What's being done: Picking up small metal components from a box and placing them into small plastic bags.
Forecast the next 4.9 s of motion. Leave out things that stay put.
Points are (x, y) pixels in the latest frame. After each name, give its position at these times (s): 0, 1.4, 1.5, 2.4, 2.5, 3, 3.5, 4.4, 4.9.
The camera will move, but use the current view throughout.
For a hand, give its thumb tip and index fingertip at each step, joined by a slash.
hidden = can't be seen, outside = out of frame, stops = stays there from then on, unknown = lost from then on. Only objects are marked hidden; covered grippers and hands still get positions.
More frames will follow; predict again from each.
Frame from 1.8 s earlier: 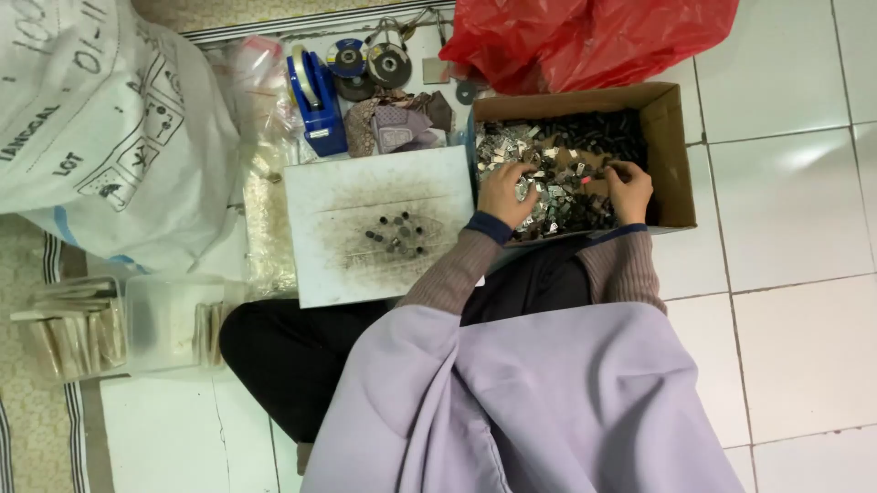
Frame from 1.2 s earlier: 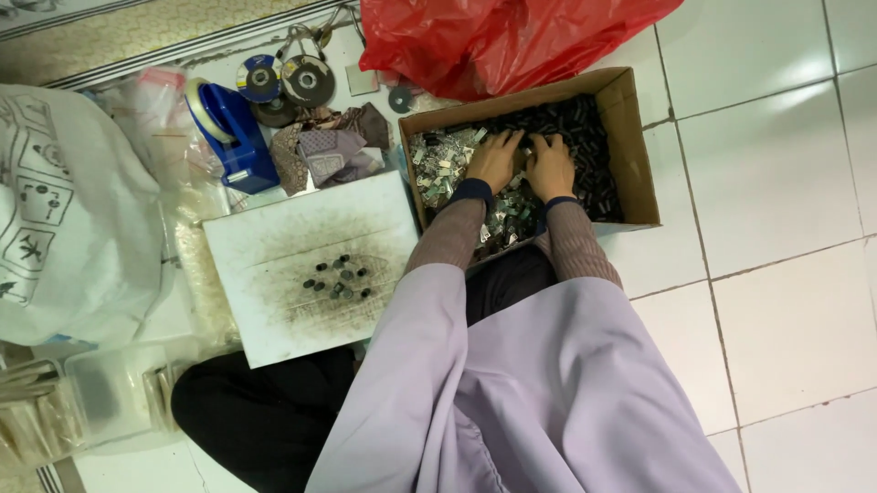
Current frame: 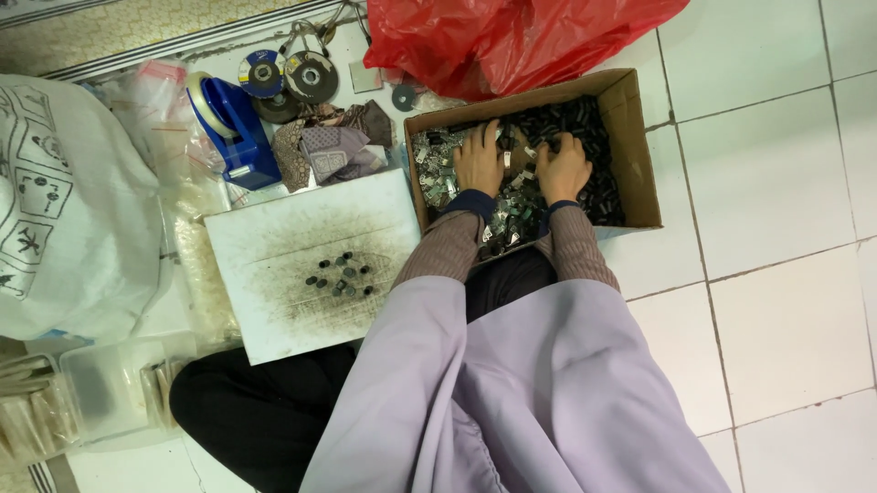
left hand: (500, 155)/(494, 121) (347, 308)/(332, 307) (341, 304)/(326, 303) (512, 216)/(509, 199) (521, 197)/(522, 178) (515, 168)/(523, 158) (526, 168)/(524, 157) (335, 318)/(322, 315) (308, 316)/(296, 310)
right hand: (544, 147)/(555, 141) (363, 306)/(366, 298) (358, 306)/(361, 296) (564, 184)/(572, 175) (580, 172)/(589, 160) (553, 178)/(557, 157) (564, 175)/(572, 153) (369, 311)/(361, 300) (340, 298)/(333, 285)

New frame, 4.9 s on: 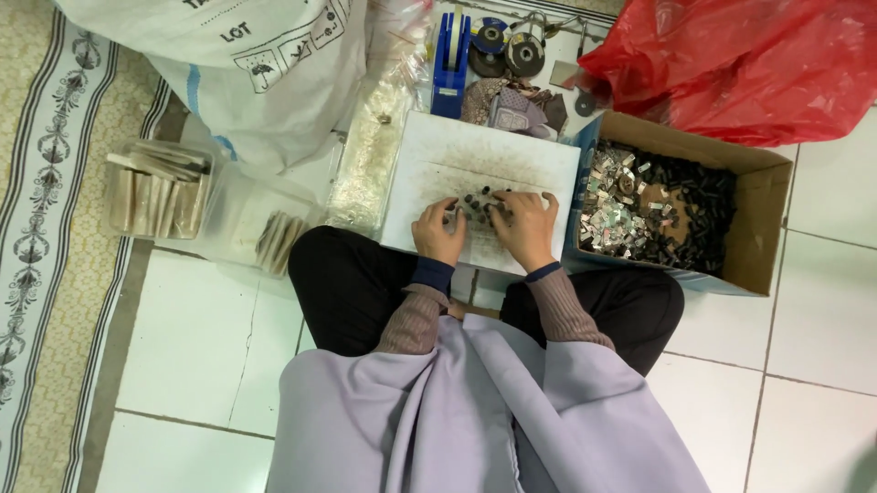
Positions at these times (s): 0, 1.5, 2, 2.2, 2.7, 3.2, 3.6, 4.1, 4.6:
left hand: (461, 210)/(457, 200) (639, 204)/(640, 206) (649, 211)/(650, 203) (652, 199)/(647, 192) (482, 235)/(477, 230) (455, 215)/(442, 200) (539, 241)/(541, 231) (656, 223)/(662, 214) (634, 194)/(640, 190)
right hand: (494, 208)/(495, 195) (679, 214)/(691, 201) (693, 204)/(703, 206) (732, 197)/(744, 197) (526, 234)/(532, 225) (496, 222)/(501, 209) (617, 221)/(627, 207) (694, 219)/(700, 214) (670, 209)/(676, 204)

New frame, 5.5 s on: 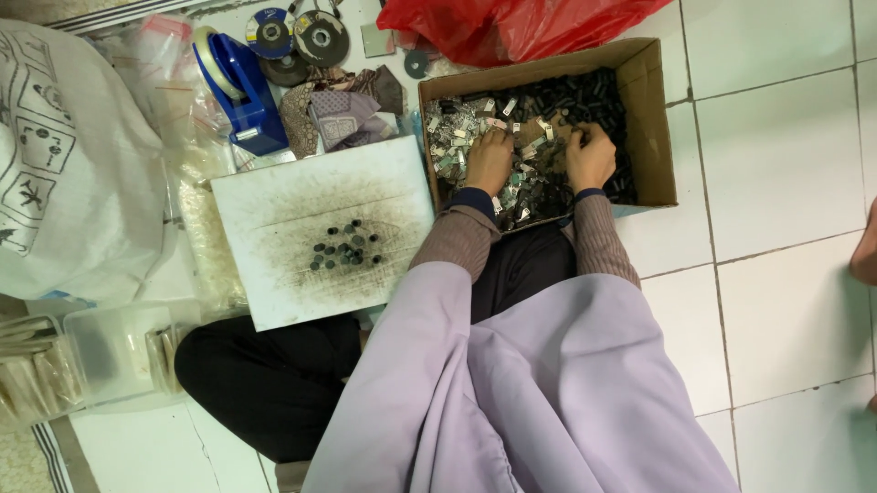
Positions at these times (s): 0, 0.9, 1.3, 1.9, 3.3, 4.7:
left hand: (508, 148)/(511, 138) (515, 130)/(532, 102) (517, 118)/(518, 121) (471, 240)/(472, 218) (339, 314)/(317, 303) (343, 302)/(328, 290)
right hand: (580, 134)/(580, 129) (568, 138)/(572, 133) (568, 138)/(570, 132) (565, 166)/(554, 163) (434, 278)/(440, 259) (363, 295)/(364, 267)

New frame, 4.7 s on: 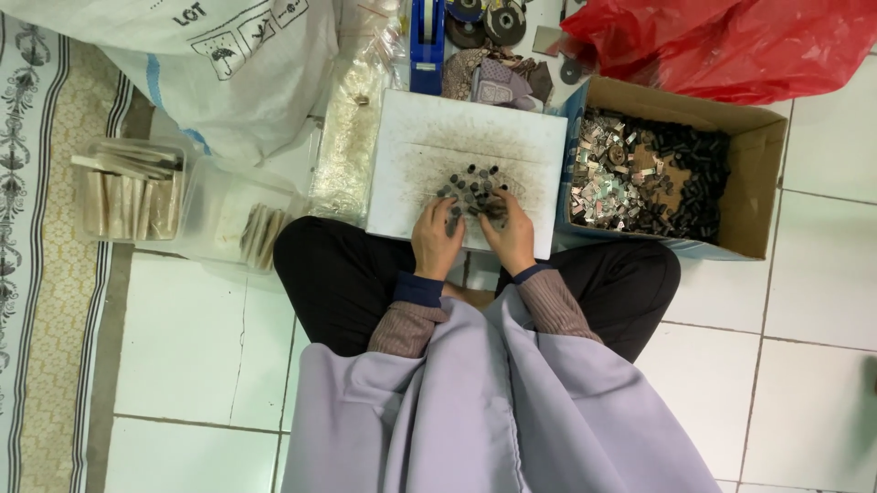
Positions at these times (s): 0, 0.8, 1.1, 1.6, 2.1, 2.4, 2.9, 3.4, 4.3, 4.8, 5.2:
small clear plastic bag: hidden hidden hidden hidden hidden hidden hidden (355, 127) (434, 193) (431, 155) (418, 199)
left hand: (462, 215)/(455, 198) (453, 196)/(444, 178) (468, 191)/(463, 173) (465, 190)/(477, 160) (461, 228)/(453, 182) (461, 213)/(456, 183) (362, 167)/(351, 145) (360, 160)/(358, 158) (406, 193)/(385, 156) (405, 217)/(396, 214) (435, 242)/(430, 241)
right hand: (481, 215)/(493, 190) (501, 193)/(501, 178) (503, 182)/(496, 162) (509, 194)/(505, 165) (481, 229)/(502, 182) (483, 220)/(501, 184) (405, 183)/(404, 162) (379, 162)/(377, 145) (483, 172)/(467, 155) (482, 217)/(466, 192) (453, 239)/(456, 245)

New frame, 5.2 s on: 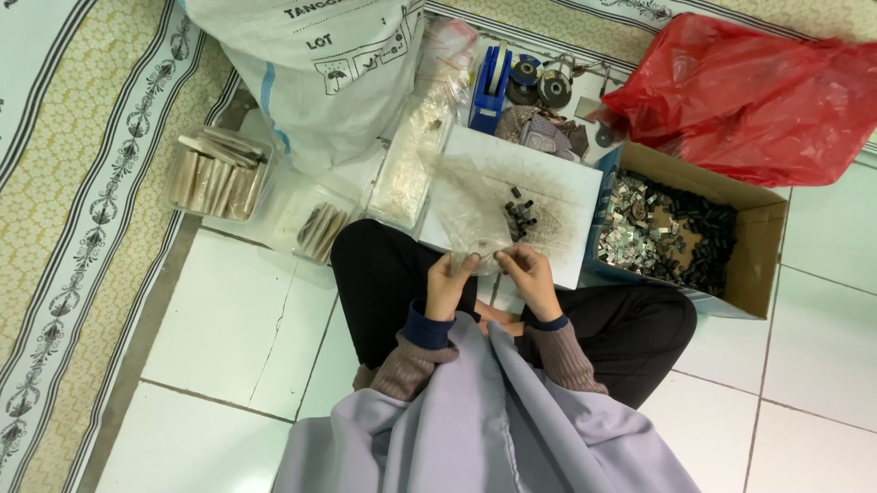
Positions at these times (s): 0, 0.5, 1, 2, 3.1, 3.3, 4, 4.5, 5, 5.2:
small clear plastic bag: (470, 216) (479, 235) (478, 226) (476, 171) (485, 168) (468, 156) (498, 195) (445, 170) (464, 181) (451, 187)
left hand: (479, 256)/(472, 256) (488, 274)/(482, 269) (475, 275)/(471, 260) (448, 169)/(447, 167) (455, 169)/(456, 167) (434, 152)/(437, 151) (481, 185)/(477, 182) (409, 150)/(417, 160) (448, 170)/(446, 167) (421, 170)/(430, 175)
right hand: (497, 255)/(498, 261) (496, 253)/(496, 272) (488, 266)/(492, 254) (519, 231)/(512, 220) (546, 189)/(550, 171) (517, 242)/(526, 217) (521, 207)/(522, 190) (559, 191)/(559, 178) (509, 249)/(514, 221) (510, 246)/(512, 221)

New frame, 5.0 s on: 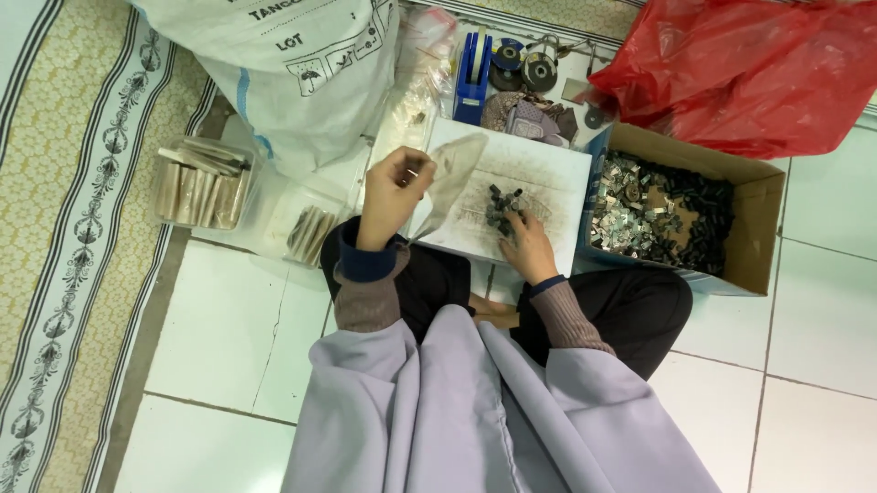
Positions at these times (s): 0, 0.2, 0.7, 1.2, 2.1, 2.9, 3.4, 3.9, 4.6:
small clear plastic bag: (449, 178) (434, 186) (476, 173) (489, 208) (480, 189) (492, 200) (503, 197) (471, 190) (500, 203)
small black cylindrical component: hidden hidden (508, 221) (509, 201) hidden hidden hidden hidden hidden
small black cylindrical component: hidden hidden hidden hidden hidden hidden hidden (510, 203) (542, 185)
left hand: (432, 168)/(430, 165) (402, 171)/(412, 176) (463, 183)/(459, 180) (494, 207)/(488, 201) (451, 188)/(449, 185) (468, 196)/(467, 194) (474, 191)/(472, 191) (458, 208)/(454, 204) (473, 203)/(470, 201)
right hand: (502, 243)/(507, 213) (504, 240)/(504, 214) (505, 237)/(508, 214) (517, 207)/(504, 186) (498, 214)/(507, 198) (524, 202)/(532, 189) (540, 193)/(546, 166) (515, 211)/(508, 196) (538, 192)/(538, 176)

